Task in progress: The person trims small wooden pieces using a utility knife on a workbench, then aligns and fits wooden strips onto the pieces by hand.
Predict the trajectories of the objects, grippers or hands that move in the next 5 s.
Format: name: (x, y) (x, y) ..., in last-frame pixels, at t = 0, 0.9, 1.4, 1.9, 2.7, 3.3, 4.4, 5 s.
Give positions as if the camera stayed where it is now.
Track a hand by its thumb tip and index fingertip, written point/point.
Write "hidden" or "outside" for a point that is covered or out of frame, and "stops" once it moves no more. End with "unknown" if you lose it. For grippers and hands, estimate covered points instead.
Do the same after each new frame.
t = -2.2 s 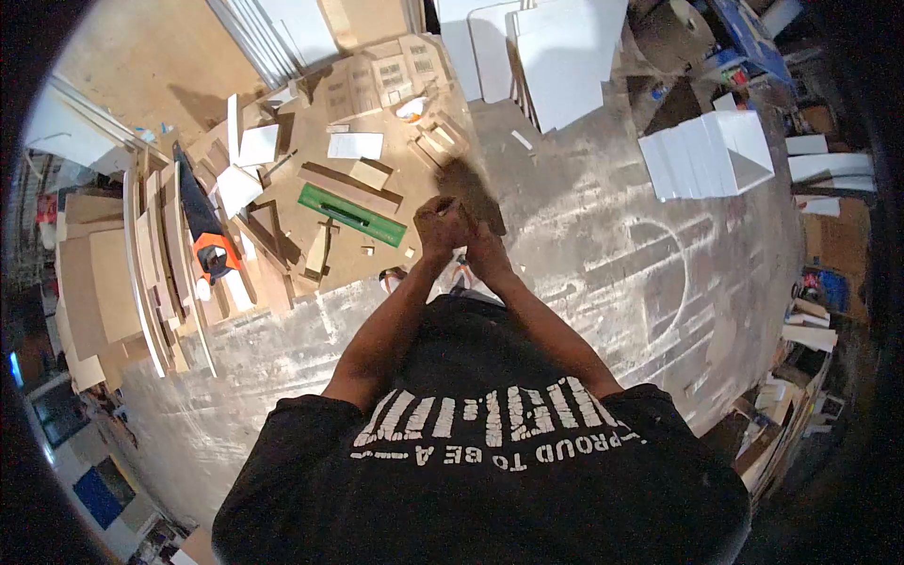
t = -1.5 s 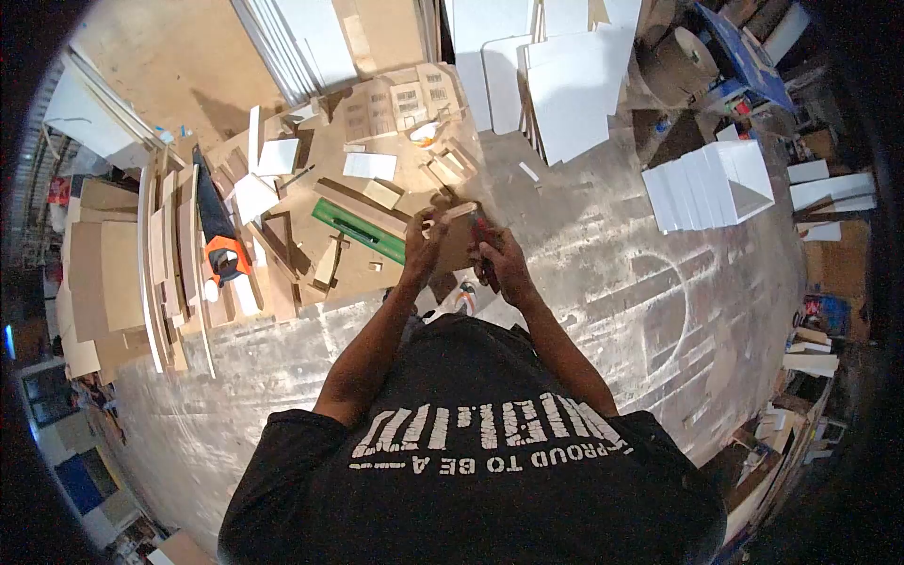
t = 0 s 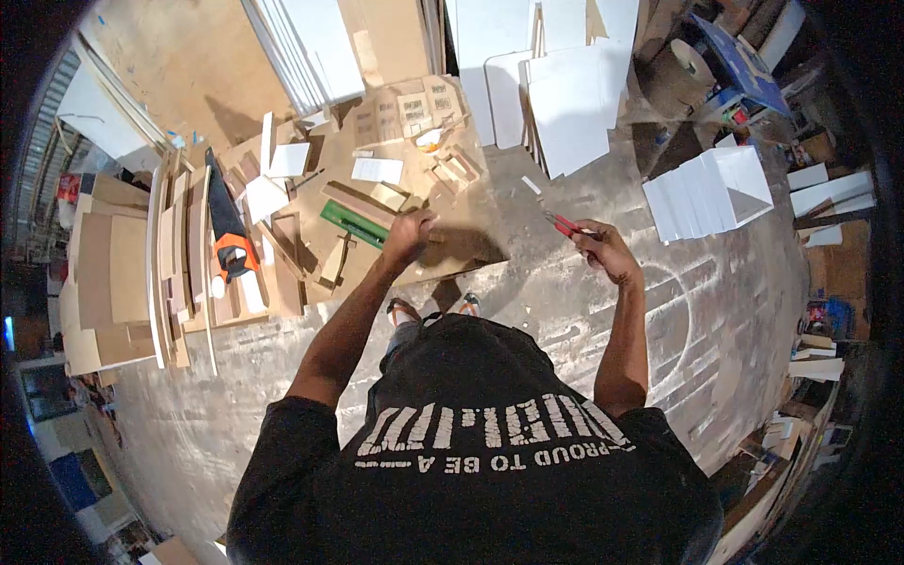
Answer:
red utility knife: (568, 226) (447, 234) (460, 226) (476, 240) (507, 252) (538, 252) (468, 214) (501, 224)
small wooden stick: (428, 219) (437, 222) (442, 224) (442, 224) (442, 224) (449, 215) (452, 239) (462, 247)
left hand: (428, 228)/(433, 220) (442, 232)/(462, 243) (451, 234)/(473, 238) (473, 251)/(480, 253) (496, 254)/(495, 268) (452, 221)/(451, 214) (457, 247)/(452, 233) (464, 256)/(462, 246)
right hand: (569, 242)/(565, 235) (456, 258)/(456, 248) (466, 249)/(465, 237) (476, 248)/(480, 257) (502, 245)/(498, 251) (529, 258)/(531, 265) (454, 227)/(454, 230) (482, 237)/(483, 237)

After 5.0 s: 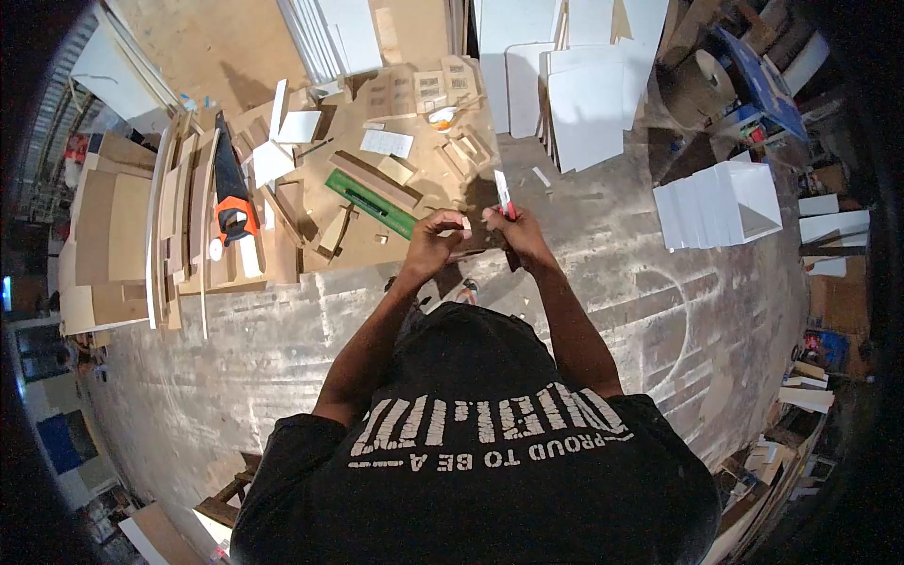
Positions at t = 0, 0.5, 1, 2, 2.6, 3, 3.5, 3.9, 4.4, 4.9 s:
red utility knife: (507, 206) (480, 214) (476, 240) (473, 238) (470, 237) (470, 240) (471, 241) (457, 228) (447, 192) (443, 230)
small wooden stick: (465, 226) (455, 224) (454, 224) (457, 225) (454, 225) (456, 227) (439, 218) (401, 196) (401, 206) (420, 239)
left hand: (466, 234)/(466, 224) (462, 228)/(463, 220) (460, 227)/(458, 221) (460, 221)/(460, 223) (462, 220)/(457, 222) (461, 225)/(458, 224) (438, 221)/(436, 216) (395, 207)/(392, 196) (396, 212)/(390, 202) (406, 231)/(415, 235)
right hand: (487, 217)/(487, 218) (468, 226)/(466, 223) (477, 250)/(481, 244) (474, 249)/(482, 250) (468, 256)/(475, 249) (462, 253)/(465, 242) (465, 249)/(471, 246) (450, 239)/(462, 247) (419, 208)/(417, 200) (429, 241)/(428, 237)

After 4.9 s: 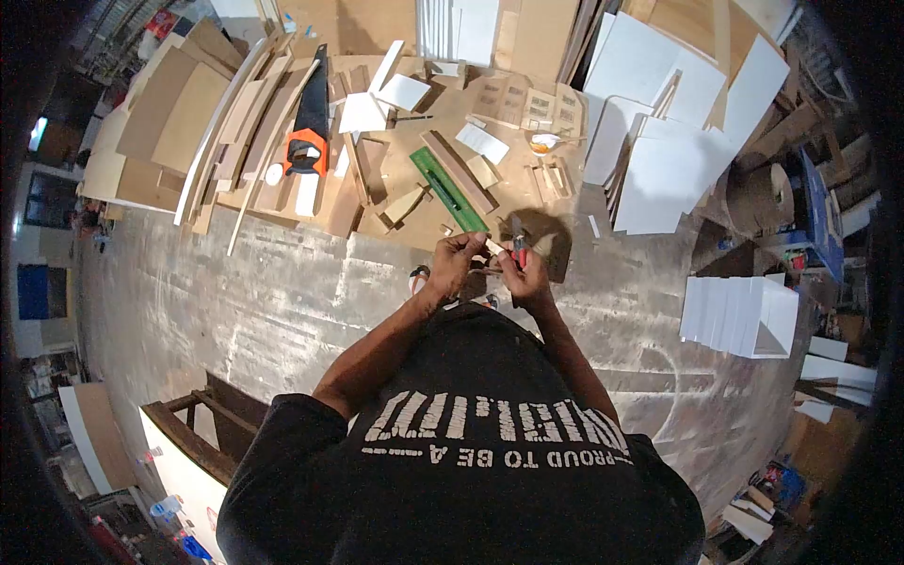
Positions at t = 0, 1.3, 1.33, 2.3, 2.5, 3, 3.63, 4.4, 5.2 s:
red utility knife: (518, 249) (443, 193) (442, 193) (479, 208) (443, 204) (436, 180) (444, 196) (424, 198) (419, 180)
small wooden stick: (493, 247) (417, 194) (416, 193) hidden hidden hidden hidden hidden hidden
left hand: (485, 236)/(490, 242) (398, 227)/(407, 200) (397, 226)/(408, 199) (400, 198)/(394, 189) (412, 207)/(404, 192) (404, 207)/(396, 188) stops
right hand: (503, 253)/(501, 249) (426, 194)/(427, 206) (426, 193)/(426, 205) (458, 206)/(466, 212) (434, 202)/(443, 203) (433, 184)/(444, 182) (445, 211)/(451, 204) (428, 209)/(429, 200) (419, 190)/(431, 178)

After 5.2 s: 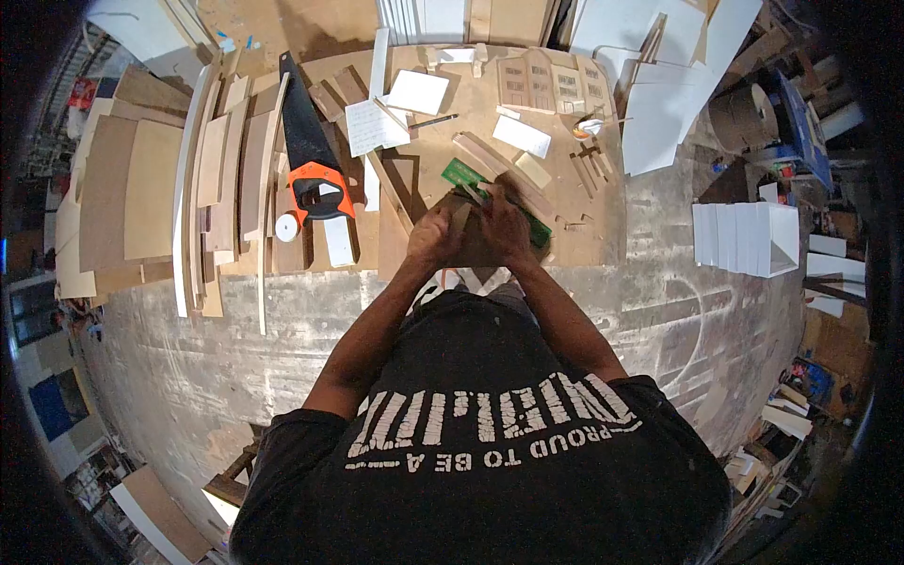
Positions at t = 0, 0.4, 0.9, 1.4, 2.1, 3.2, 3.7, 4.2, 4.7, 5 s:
red utility knife: (476, 198) (473, 196) (494, 193) (501, 193) (503, 182) (485, 191) (492, 191) (574, 186) (558, 179) (558, 195)
small wooden stick: hidden hidden hidden hidden hidden (455, 201) (404, 198) (349, 237) (418, 297) (398, 280)
left hand: (463, 230)/(449, 209) (463, 226)/(454, 197) (463, 235)/(447, 206) (481, 216)/(455, 191) (472, 217)/(454, 197) (451, 209)/(455, 196) (414, 201)/(412, 192) (359, 236)/(353, 228) (425, 295)/(420, 291) (406, 284)/(397, 282)
right hand: (480, 210)/(490, 193) (473, 210)/(481, 185) (498, 200)/(502, 186) (498, 200)/(504, 189) (489, 197)/(489, 192) (472, 203)/(477, 203) (483, 199)/(486, 200) (566, 210)/(577, 189) (566, 198)/(563, 182) (507, 213)/(502, 205)

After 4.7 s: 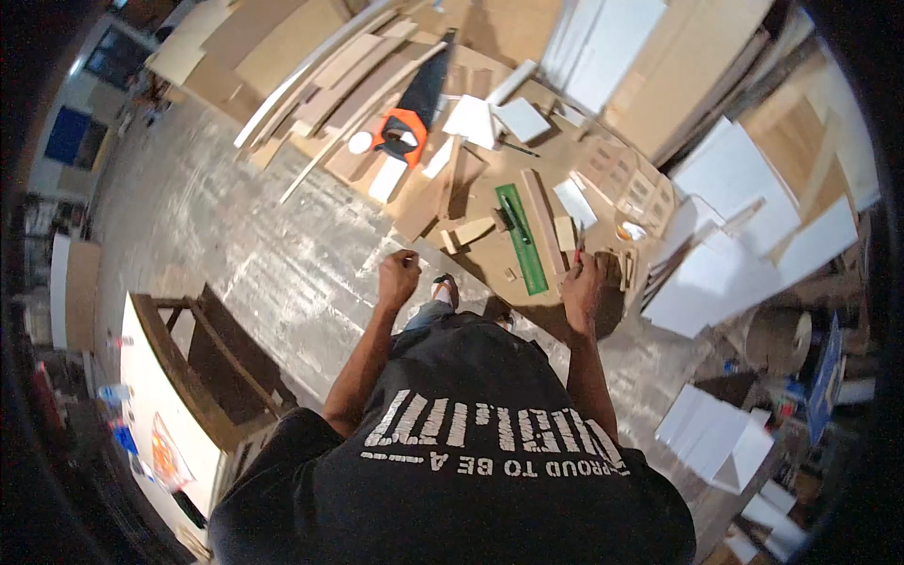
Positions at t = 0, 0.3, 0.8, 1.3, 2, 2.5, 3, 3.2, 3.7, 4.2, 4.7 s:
small wooden stick: (411, 257) (407, 234) hidden hidden (411, 202) (413, 219) (402, 203) (400, 193) hidden hidden hidden
short wooden strip: (451, 179) (451, 179) (461, 165) (464, 189) (436, 210) (437, 223) (425, 246) (425, 243) (471, 221) (467, 195) (440, 165)
long thin wooden strip: (360, 113) (360, 113) (360, 113) (360, 113) (360, 113) (360, 113) (360, 113) (360, 113) (360, 113) (368, 101) (442, 97)
left hand: (417, 259)/(416, 255) (411, 240)/(405, 235) (413, 224)/(411, 187) (399, 212)/(400, 177) (417, 202)/(423, 202) (419, 220)/(428, 215) (402, 200)/(413, 197) (399, 192)/(411, 189) (333, 159)/(333, 143) (313, 149)/(313, 146) (334, 163)/(337, 162)
right hand: (575, 266)/(581, 253) (521, 243)/(522, 236) (437, 181)/(459, 174) (442, 182)/(446, 183) (406, 218)/(416, 215) (431, 200)/(444, 189) (405, 216)/(412, 205) (405, 209)/(412, 200) (463, 168)/(453, 171) (450, 153)/(462, 148) (416, 117)/(411, 136)

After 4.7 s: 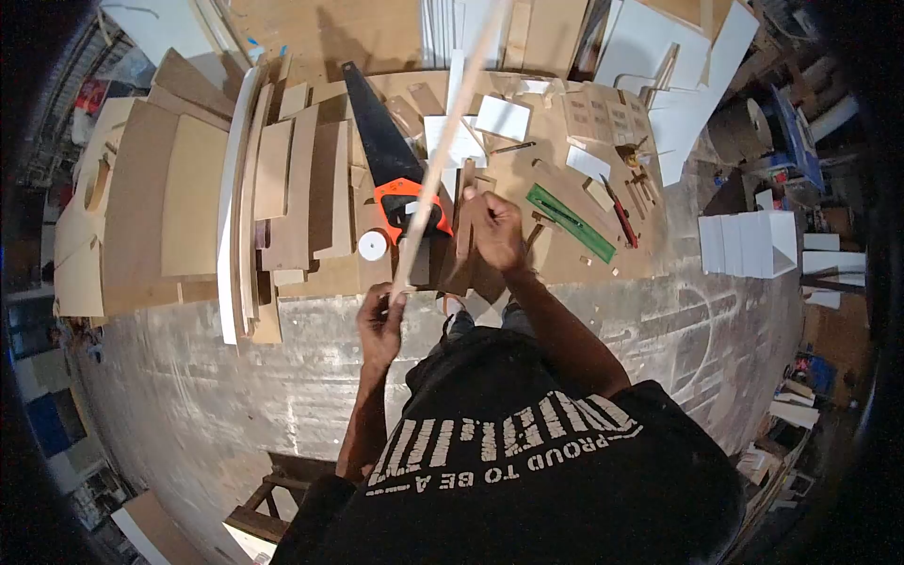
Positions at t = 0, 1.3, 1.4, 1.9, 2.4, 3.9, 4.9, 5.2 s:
small wooden stick: hidden (660, 400) (659, 402) (635, 371) hidden hidden hidden hidden
long thin wooden strip: (444, 148) (681, 347) (678, 348) (657, 309) (682, 277) (592, 165) (586, 195) (586, 195)
left hand: (402, 296)/(400, 292) (663, 406)/(661, 402) (661, 408)/(662, 405) (636, 381)/(631, 379) (529, 252)/(521, 261) (473, 225)/(454, 198) (520, 259)/(510, 253) (530, 265)/(519, 263)
right hand: (470, 193)/(470, 215) (667, 402)/(656, 375) (662, 404)/(653, 375) (631, 373)/(635, 340) (642, 319)/(647, 315) (601, 208)/(604, 198) (556, 266)/(565, 261) (545, 262)/(552, 256)

